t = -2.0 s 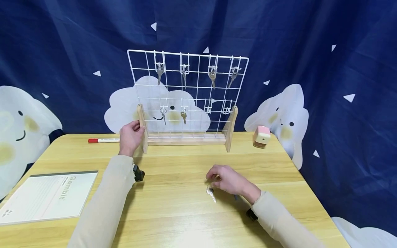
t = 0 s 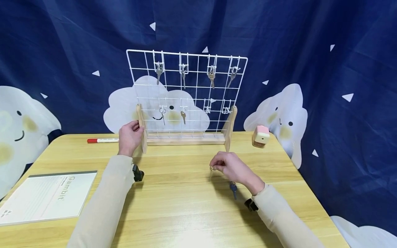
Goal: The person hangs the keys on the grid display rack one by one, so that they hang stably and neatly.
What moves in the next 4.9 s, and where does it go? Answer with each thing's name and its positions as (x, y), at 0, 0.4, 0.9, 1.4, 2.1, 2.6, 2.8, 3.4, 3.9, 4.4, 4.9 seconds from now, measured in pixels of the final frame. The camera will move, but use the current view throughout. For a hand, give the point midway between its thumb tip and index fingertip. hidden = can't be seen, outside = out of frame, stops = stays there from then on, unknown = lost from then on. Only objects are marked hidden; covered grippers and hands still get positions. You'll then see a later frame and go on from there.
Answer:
silver key with ring: (211, 172) (211, 164) (212, 154) (211, 140) (209, 122) (209, 118) stops
right hand: (211, 168) (211, 160) (212, 149) (211, 134) (210, 116) (211, 111) (210, 111) (214, 114) (221, 139) (227, 166) (230, 183)

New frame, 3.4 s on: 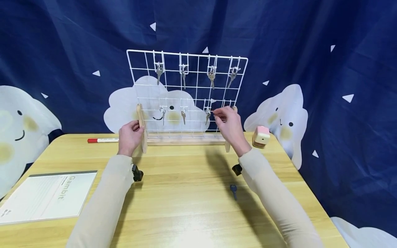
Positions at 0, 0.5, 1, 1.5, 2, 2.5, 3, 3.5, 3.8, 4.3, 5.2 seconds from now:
darker metal key with ring: (234, 191) (234, 191) (234, 191) (234, 191) (233, 191) (234, 191) (233, 188) (230, 174) (226, 167) (227, 158) (229, 137)
right hand: (214, 115) (221, 139) (227, 166) (230, 184) (230, 185) (232, 184) (231, 181) (229, 168) (228, 162) (228, 152) (231, 130)

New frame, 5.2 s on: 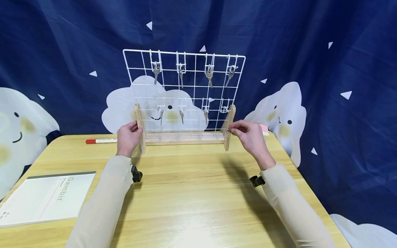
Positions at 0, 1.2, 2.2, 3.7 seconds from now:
darker metal key with ring: (228, 136) (227, 119) stops
left hand: (137, 124) (137, 124) (137, 131) (117, 161)
right hand: (229, 128) (229, 110) (230, 132) unknown

